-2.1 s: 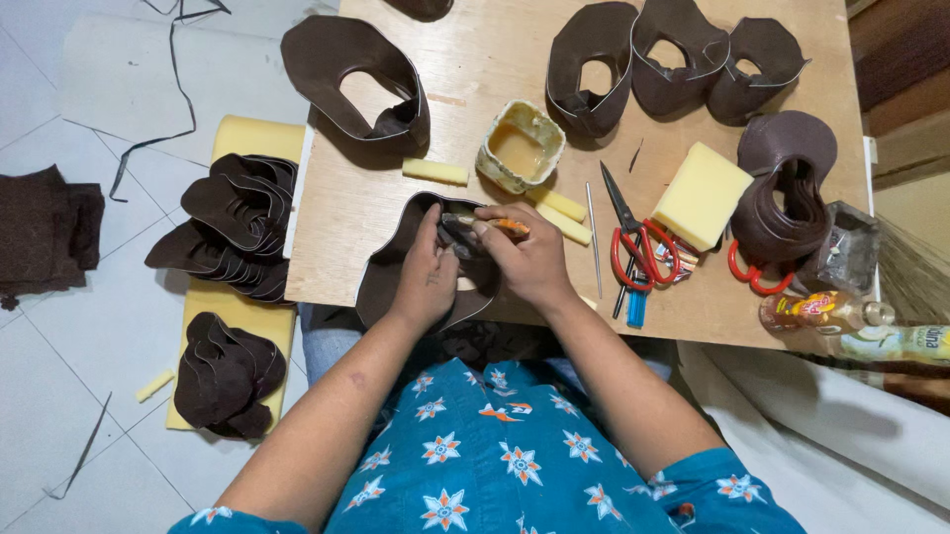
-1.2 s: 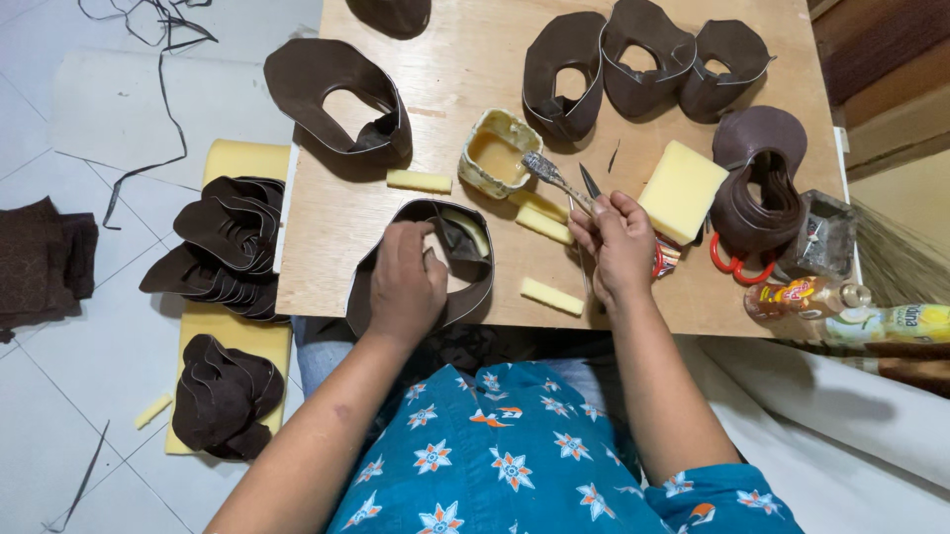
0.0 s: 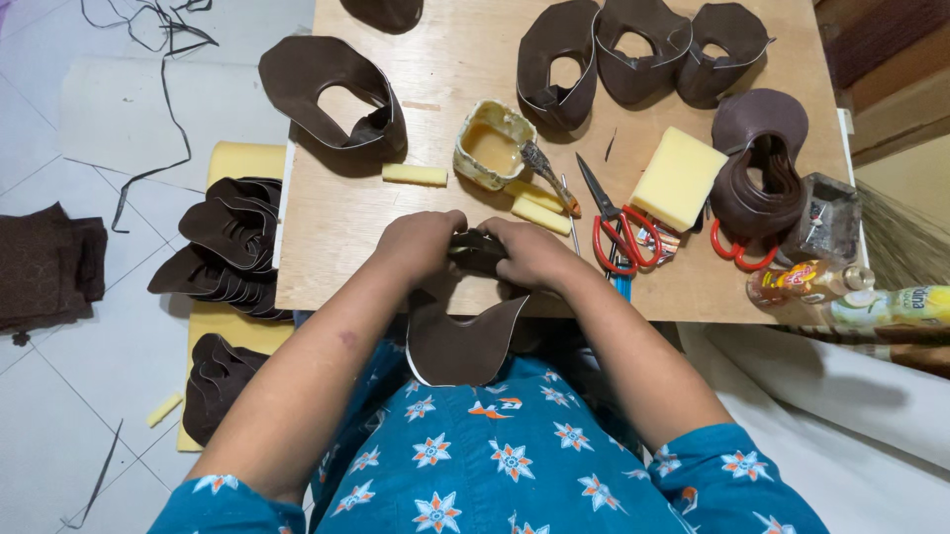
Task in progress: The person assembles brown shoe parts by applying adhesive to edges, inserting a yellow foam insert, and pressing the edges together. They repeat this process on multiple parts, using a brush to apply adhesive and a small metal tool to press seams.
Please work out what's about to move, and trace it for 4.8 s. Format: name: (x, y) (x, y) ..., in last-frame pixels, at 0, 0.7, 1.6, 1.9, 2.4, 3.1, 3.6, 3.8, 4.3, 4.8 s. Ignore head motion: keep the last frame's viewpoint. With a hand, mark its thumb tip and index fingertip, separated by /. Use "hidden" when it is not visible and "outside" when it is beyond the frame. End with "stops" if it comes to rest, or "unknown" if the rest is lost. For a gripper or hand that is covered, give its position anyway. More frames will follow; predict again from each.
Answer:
brown leather shoe upper: (463, 314) (463, 322) (470, 318) (468, 318) (462, 317) (456, 303) (481, 225) (473, 218) (465, 232) (501, 208)
left hand: (453, 274)/(461, 231) (455, 258)/(456, 252) (453, 257)/(449, 250) (454, 258)/(450, 252) (455, 258)/(449, 243) (435, 252)/(438, 244) (472, 290)/(465, 236) (444, 237)/(440, 227) (446, 238)/(438, 221) (453, 248)/(452, 239)
right hand: (501, 269)/(483, 236) (483, 264)/(482, 249) (489, 261)/(493, 248) (479, 265)/(483, 247) (471, 254)/(474, 242) (469, 255)/(478, 236) (482, 219)/(494, 196) (482, 220)/(472, 217) (480, 232)/(481, 209) (473, 245)/(470, 225)

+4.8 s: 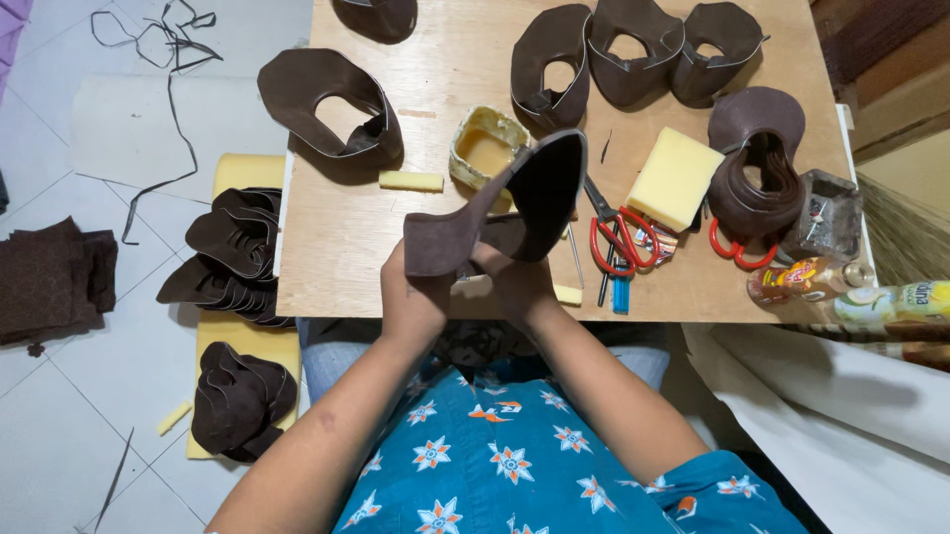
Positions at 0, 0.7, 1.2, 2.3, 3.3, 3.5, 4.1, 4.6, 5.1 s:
brown leather shoe upper: (497, 212) (499, 224) (465, 242) (485, 231) (490, 234) (463, 230) (463, 238) (438, 232) (389, 230)
left hand: (450, 252)/(450, 244) (434, 237)/(434, 219) (447, 255)/(432, 230) (460, 255)/(462, 232) (453, 260)/(448, 235) (436, 245)/(438, 247) (437, 249)/(441, 245) (505, 296)/(502, 298) (475, 256)/(471, 254)
right hand: (470, 250)/(468, 230) (487, 241)/(483, 229) (483, 237)/(476, 221) (470, 238)/(466, 225) (468, 233)/(463, 227) (477, 243)/(462, 239) (480, 247)/(467, 250) (510, 227)/(499, 234) (499, 237)/(487, 245)

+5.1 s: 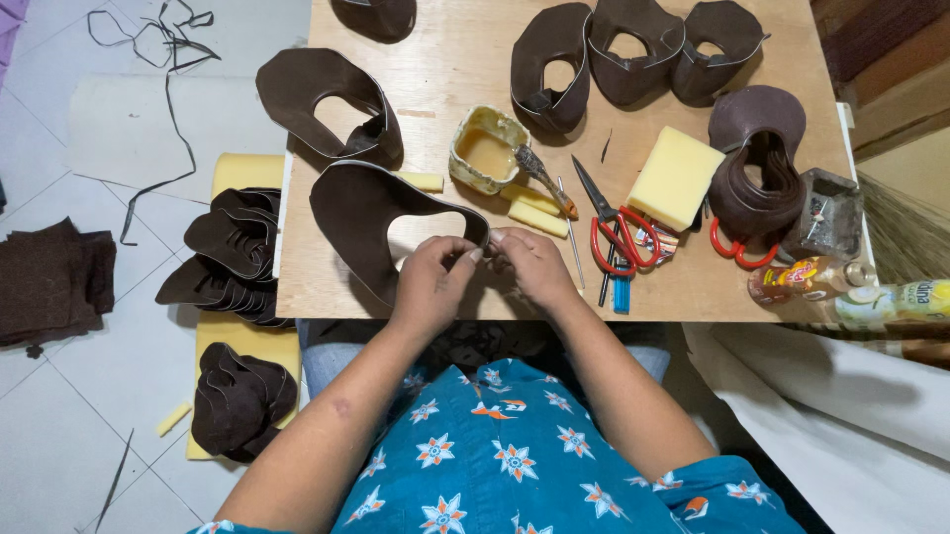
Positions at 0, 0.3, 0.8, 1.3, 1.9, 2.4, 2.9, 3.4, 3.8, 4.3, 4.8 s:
brown leather shoe upper: (389, 230) (389, 255) (394, 257) (401, 259) (405, 260) (415, 256) (413, 253) (417, 256) (411, 254) stops
thin metal rod tool: (572, 234) (572, 234) (572, 234) (572, 234) (562, 266) (568, 243) (541, 254) (537, 255) (536, 257) (543, 253) (559, 252)
left hand: (476, 256)/(471, 255) (468, 249)/(475, 254) (476, 254)/(480, 260) (467, 250)/(467, 258) (479, 254)/(477, 261) (496, 259)/(491, 264) (490, 251)/(482, 264) (492, 257)/(486, 265) (486, 249)/(477, 261) (483, 255)/(475, 262) (485, 258)/(477, 265)
right hand: (499, 236)/(487, 244) (482, 256)/(481, 243) (489, 253)/(489, 244) (557, 233)/(560, 231) (565, 260)/(569, 260) (567, 266)/(569, 264) (536, 274)/(536, 268) (529, 272)/(526, 261) (520, 269)/(517, 258) (527, 268)/(525, 263) (539, 263)/(537, 263)

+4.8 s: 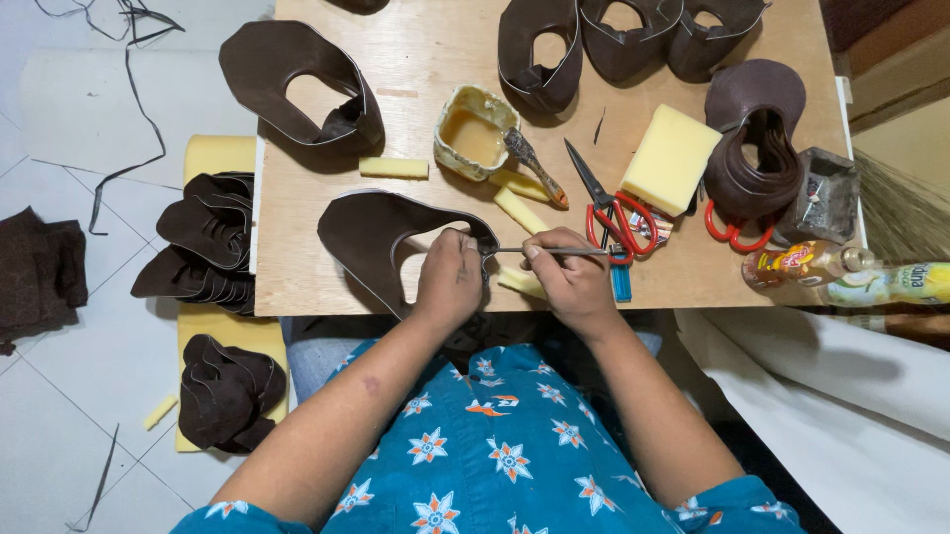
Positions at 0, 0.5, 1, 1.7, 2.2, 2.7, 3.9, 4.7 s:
brown leather shoe upper: (395, 245) (396, 245) (393, 251) (393, 246) (394, 246) (408, 245) (380, 210) (505, 327)
thin metal rod tool: (554, 249) (531, 268) (528, 268) (540, 267) (539, 265) (554, 257) (577, 246) (577, 246)
yellow foam strip: (518, 280) (518, 280) (518, 280) (518, 280) (518, 280) (518, 280) (496, 231) (506, 227)
left hand: (474, 244)/(466, 252) (475, 243)/(468, 243) (477, 247)/(472, 251) (474, 241)/(467, 248) (475, 242)/(468, 249) (498, 279)/(469, 242) (459, 269)/(459, 243) (456, 190)/(420, 134)
right hand: (530, 251)/(528, 251) (509, 265)/(508, 255) (507, 269)/(505, 258) (513, 265)/(511, 256) (511, 263)/(511, 255) (529, 258)/(526, 250) (494, 245)/(511, 212) (498, 222)/(490, 214)

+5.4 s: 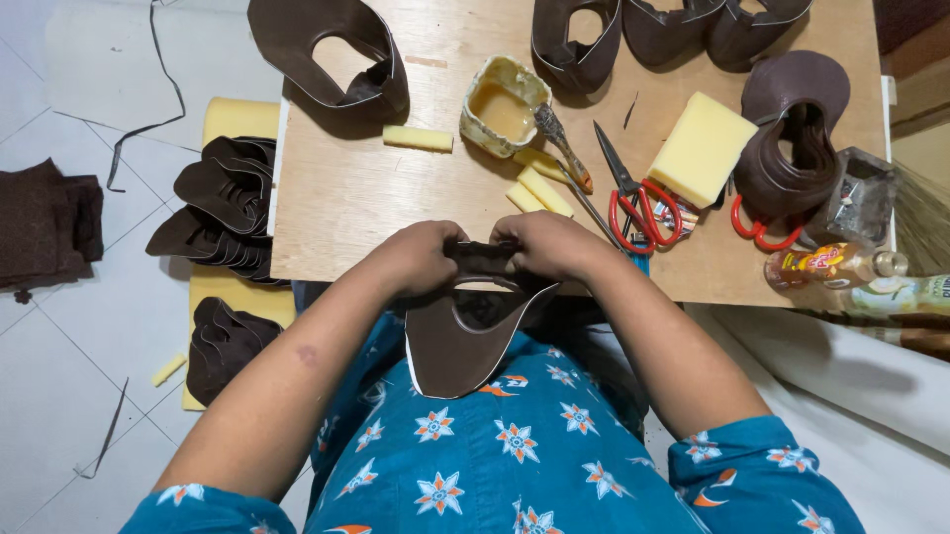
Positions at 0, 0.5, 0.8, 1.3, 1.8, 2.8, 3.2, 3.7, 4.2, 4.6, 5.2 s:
brown leather shoe upper: (466, 314) (462, 315) (458, 317) (467, 185) (466, 197) (468, 220) (453, 154) (487, 201) (502, 201) (442, 326) (445, 302)
left hand: (449, 273)/(461, 252) (460, 261)/(466, 250) (460, 257)/(462, 246) (493, 259)/(483, 238) (441, 199)/(435, 192) (427, 192)/(427, 170) (440, 195)/(442, 197) (439, 201)/(438, 195) (474, 253)/(460, 191) (459, 235)/(465, 217) (424, 238)/(431, 234)
right hand: (512, 268)/(496, 244) (485, 270)/(490, 251) (483, 260)/(486, 248) (535, 174)/(537, 159) (526, 175)/(507, 165) (524, 176)/(514, 163) (523, 174)/(528, 164) (504, 201)/(492, 192) (515, 195)/(508, 182) (475, 257)/(475, 245) (461, 246)/(465, 220)

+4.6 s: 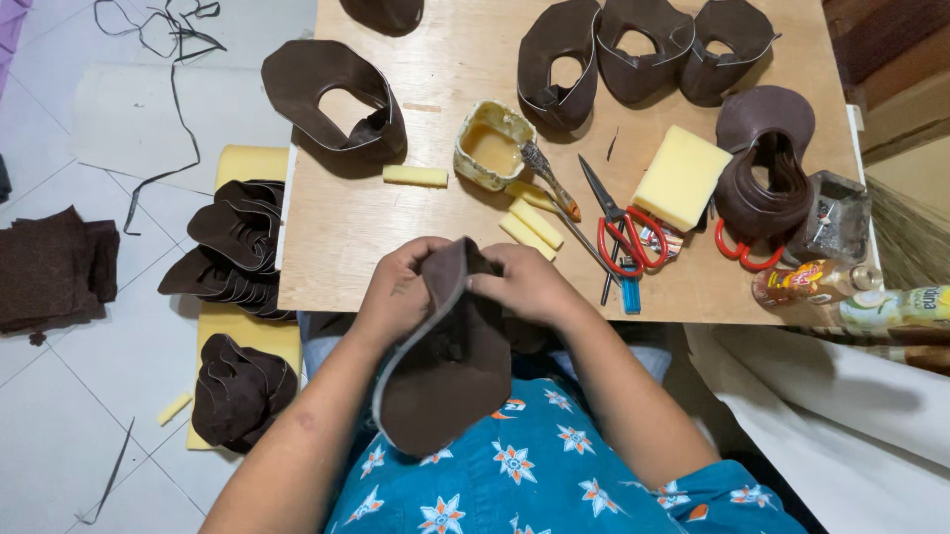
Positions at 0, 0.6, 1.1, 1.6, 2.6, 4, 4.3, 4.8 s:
brown leather shoe upper: (442, 353) (445, 330) (452, 301) (419, 299) (430, 297) (451, 299) (450, 297) (424, 276)
thin metal rod tool: (586, 245) (586, 245) (586, 245) (586, 245) (586, 245) (525, 242) (517, 258) (516, 247)
left hand: (456, 264)/(462, 247) (423, 269)/(431, 265) (370, 249)/(371, 228) (476, 255)/(479, 264) (481, 256)/(483, 263) (483, 254)/(486, 262) (484, 253)/(488, 260) (481, 252)/(471, 259)
right hand: (473, 285)/(473, 274) (459, 275)/(462, 250) (515, 254)/(514, 238) (497, 267)/(495, 250) (490, 241)/(493, 235) (530, 259)/(527, 246) (521, 266)/(512, 254) (520, 260)/(512, 251)

